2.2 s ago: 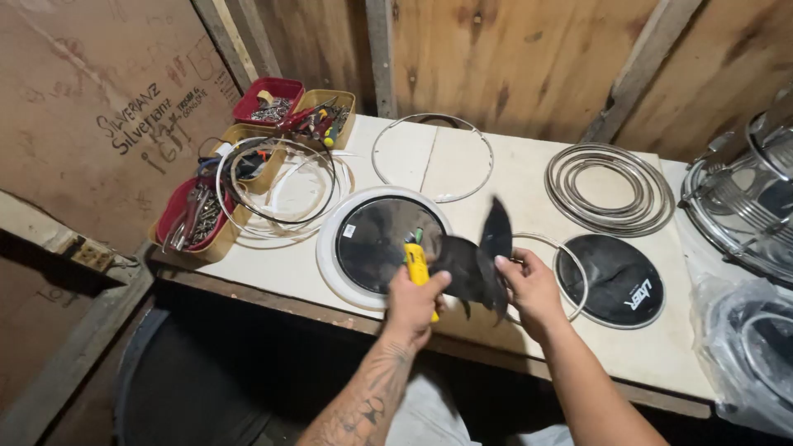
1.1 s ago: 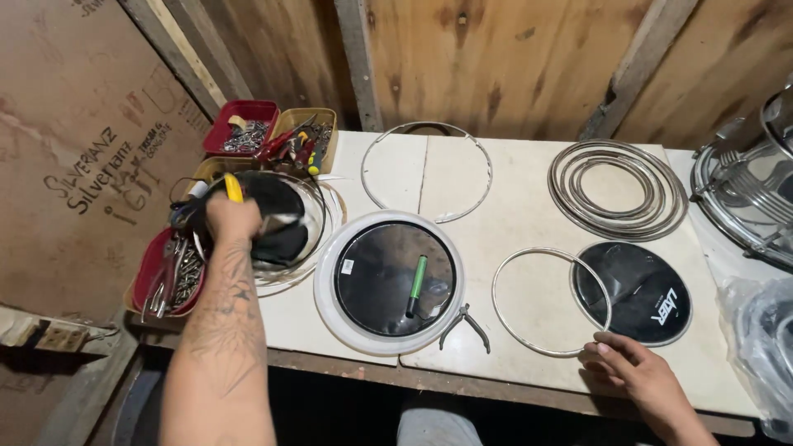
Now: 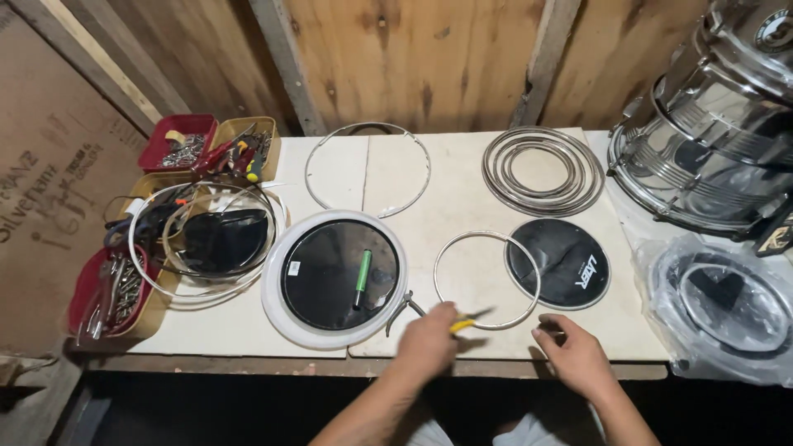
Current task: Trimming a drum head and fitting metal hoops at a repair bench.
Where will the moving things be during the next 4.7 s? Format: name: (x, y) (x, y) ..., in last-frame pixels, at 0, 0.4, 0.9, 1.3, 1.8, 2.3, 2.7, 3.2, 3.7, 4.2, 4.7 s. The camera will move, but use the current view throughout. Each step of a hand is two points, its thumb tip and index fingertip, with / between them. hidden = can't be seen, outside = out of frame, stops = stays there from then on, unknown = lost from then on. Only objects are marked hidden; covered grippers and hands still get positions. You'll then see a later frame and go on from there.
yellow utility knife: (463, 325) (466, 264) (435, 207) (450, 226) (420, 259) (437, 313) (449, 314) (341, 262) (497, 332) (426, 245) (357, 197)
small metal hoop: (487, 280) (487, 280) (487, 280) (487, 280) (487, 280) (487, 280) (487, 280) (487, 280) (488, 280) (457, 236) (398, 197)
large thin metal hoop: (368, 171) (368, 171) (368, 171) (405, 180) stops
dark-handled nipper pliers: (406, 308) (406, 308) (406, 308) (406, 308) (406, 308) (406, 308) (441, 334) (384, 314) (330, 295) stops
left hand: (486, 343)/(455, 326) (468, 279)/(468, 270) (428, 223)/(426, 216) (439, 241)/(440, 225) (420, 275)/(400, 261) (418, 322)/(422, 316) (441, 323)/(435, 313) (334, 280)/(332, 273) (481, 332)/(480, 332) (435, 252)/(430, 248) (374, 193)/(375, 198)
right hand: (536, 333)/(538, 324) (553, 367)/(567, 323) (560, 377)/(567, 323) (559, 372)/(570, 326) (565, 366)/(571, 325) (564, 365)/(571, 324) (562, 363)/(571, 332) (563, 358)/(571, 325) (557, 353)/(578, 337) stops

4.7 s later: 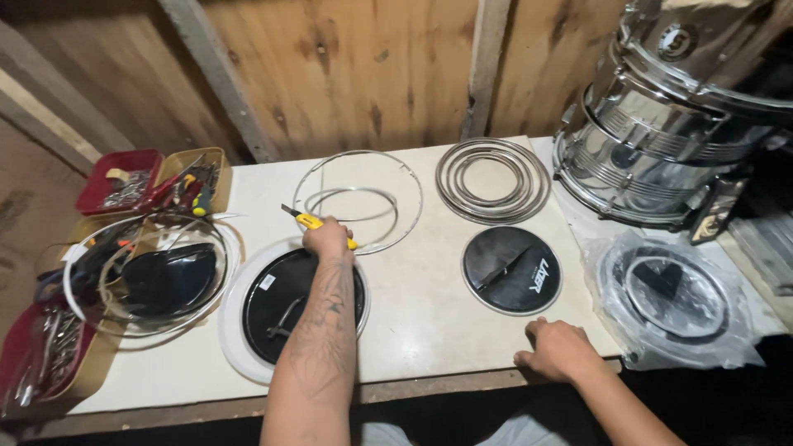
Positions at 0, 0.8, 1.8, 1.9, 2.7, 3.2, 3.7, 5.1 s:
yellow utility knife: (310, 222) (403, 330) (423, 346) (428, 343) (441, 338) (444, 344) (427, 328) (432, 336)
small black drum head with metal rim: (512, 270) (510, 268) (484, 290) (486, 291) (483, 290) (486, 289) (489, 293) (493, 300)
left hand: (327, 217)/(329, 221) (417, 346)/(417, 339) (424, 360)/(417, 334) (429, 357)/(423, 330) (441, 353)/(435, 330) (444, 358)/(436, 336) (422, 338)/(421, 321) (431, 348)/(426, 327)
right hand: (517, 357)/(536, 338) (504, 302)/(505, 286) (461, 314)/(463, 310) (461, 314)/(464, 310) (461, 313)/(464, 311) (464, 312)/(468, 311) (456, 298)/(457, 297) (459, 302)/(467, 302)

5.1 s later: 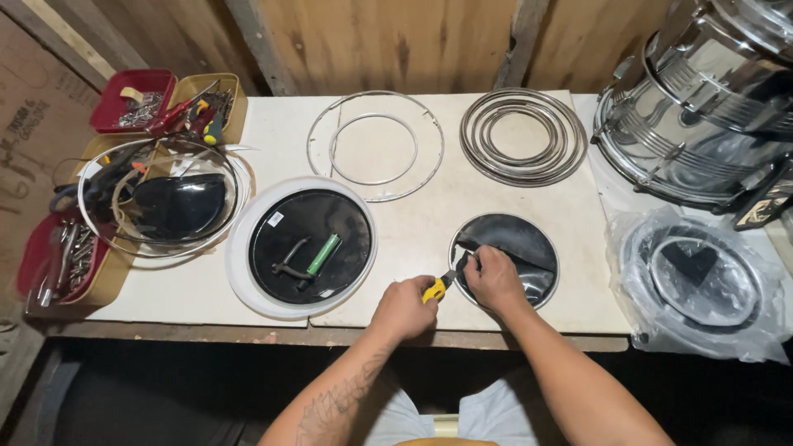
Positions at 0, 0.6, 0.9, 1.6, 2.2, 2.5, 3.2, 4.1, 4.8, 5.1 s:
yellow utility knife: (436, 289) (437, 288) (434, 284) (436, 295) (435, 290) (405, 283) (399, 299) (405, 308) (423, 293) (437, 279)
small black drum head with metal rim: (504, 261) (502, 261) (503, 260) (499, 260) (499, 260) (498, 256) (486, 247) (509, 260) stops
left hand: (433, 301)/(431, 280) (432, 301)/(432, 279) (429, 295)/(433, 273) (434, 307)/(432, 285) (433, 304)/(431, 282) (406, 296)/(400, 271) (400, 314)/(393, 288) (404, 322)/(401, 296) (421, 307)/(419, 283) (433, 294)/(434, 272)
right hand: (469, 260)/(477, 261) (472, 247)/(474, 248) (468, 280)/(472, 267) (467, 270)/(482, 280) (470, 263)/(479, 268) (471, 267)/(473, 253) (474, 291)/(440, 268) (468, 277)/(463, 243) (462, 258)/(466, 261) (469, 255)/(479, 264)

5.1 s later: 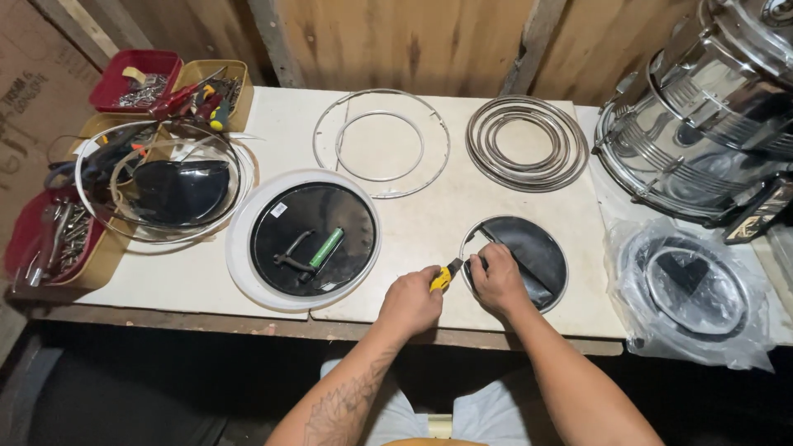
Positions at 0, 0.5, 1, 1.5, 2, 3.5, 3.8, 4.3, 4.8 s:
yellow utility knife: (442, 278) (448, 272) (453, 296) (446, 293) (436, 290) (429, 289) (422, 279) (427, 281) (428, 299)
small black drum head with metal rim: (514, 264) (513, 263) (512, 261) (505, 261) (496, 260) (491, 256) stops
left hand: (438, 291)/(438, 270) (446, 285)/(444, 269) (452, 306)/(451, 287) (443, 304)/(445, 286) (431, 303)/(432, 282) (429, 302)/(425, 281) (421, 292)/(417, 273) (427, 294)/(423, 274) (426, 310)/(422, 289)
right hand: (472, 256)/(481, 265) (474, 253)/(480, 262) (478, 247)/(482, 256) (466, 251)/(465, 235) (449, 275)/(456, 264) (481, 255)/(480, 260) stops

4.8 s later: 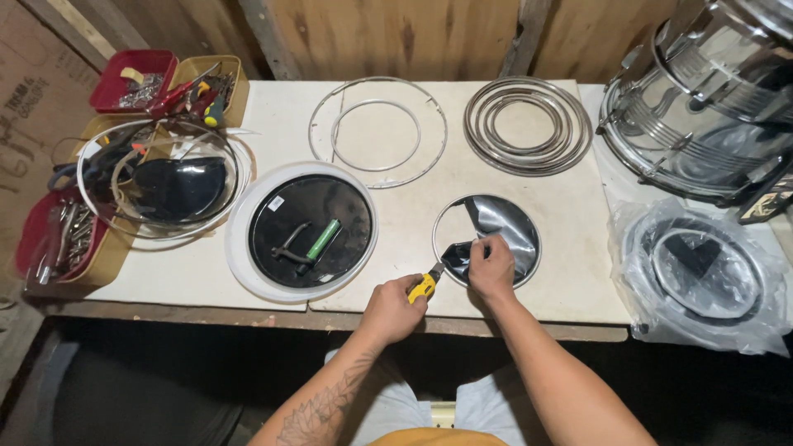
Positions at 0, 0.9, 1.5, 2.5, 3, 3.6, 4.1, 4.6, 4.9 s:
yellow utility knife: (424, 286) (430, 282) (443, 303) (442, 304) (418, 281) (422, 283) (430, 288) (472, 322) (423, 290)
small black drum head with metal rim: (487, 242) (488, 240) (485, 240) (488, 244) (480, 240) (473, 236) (474, 236) (475, 234) (472, 226)
left hand: (421, 297)/(418, 277) (428, 293)/(422, 274) (440, 316)/(439, 293) (440, 316)/(438, 294) (416, 293)/(415, 275) (421, 298)/(414, 276) (428, 301)/(421, 281) (470, 338)/(471, 312) (421, 306)/(415, 280)
right hand: (477, 240)/(477, 248) (481, 242)/(480, 249) (483, 235)/(480, 238) (459, 264)/(461, 260) (452, 253)/(449, 243) (445, 242)/(442, 236) (450, 237)/(448, 233) (466, 224)/(460, 217) (482, 208)/(474, 201)

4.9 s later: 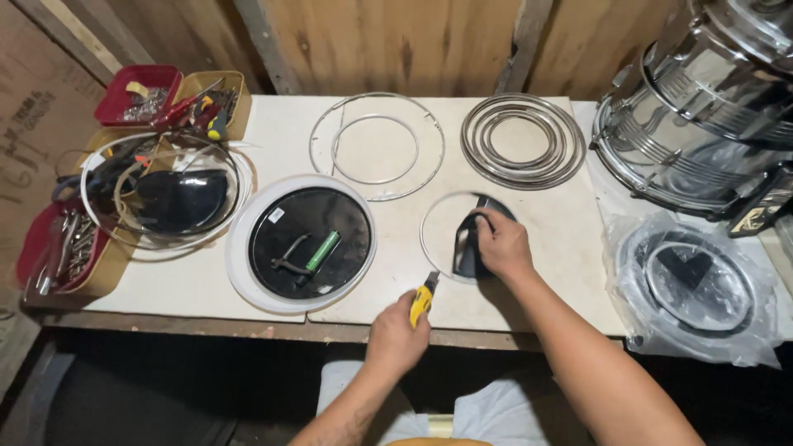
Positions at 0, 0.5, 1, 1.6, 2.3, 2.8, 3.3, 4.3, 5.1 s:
yellow utility knife: (423, 300) (416, 250) (417, 252) (376, 248) (96, 201) (383, 281) (414, 273) (416, 287) (425, 292)
small black drum head with metal rim: (471, 237) (461, 218) (462, 220) (461, 219) (461, 220) (483, 243) (482, 249) stops
black drum head piece with white logo: hidden (474, 232) (548, 241) (420, 278) (159, 183) stops
left hand: (421, 316)/(415, 290) (415, 265)/(410, 241) (416, 266)/(413, 247) (391, 273)/(375, 256) (124, 195)/(110, 214) (382, 295)/(378, 268) (411, 285)/(411, 264) (414, 296)/(416, 276) (422, 304)/(420, 281)
right hand: (481, 219)/(473, 212) (486, 249)/(470, 232) (576, 238)/(582, 228) (438, 262)/(429, 247) (457, 263)/(441, 231) (448, 282)/(453, 249) (451, 270)/(452, 258) (455, 267)/(458, 265) (462, 268)/(468, 268)

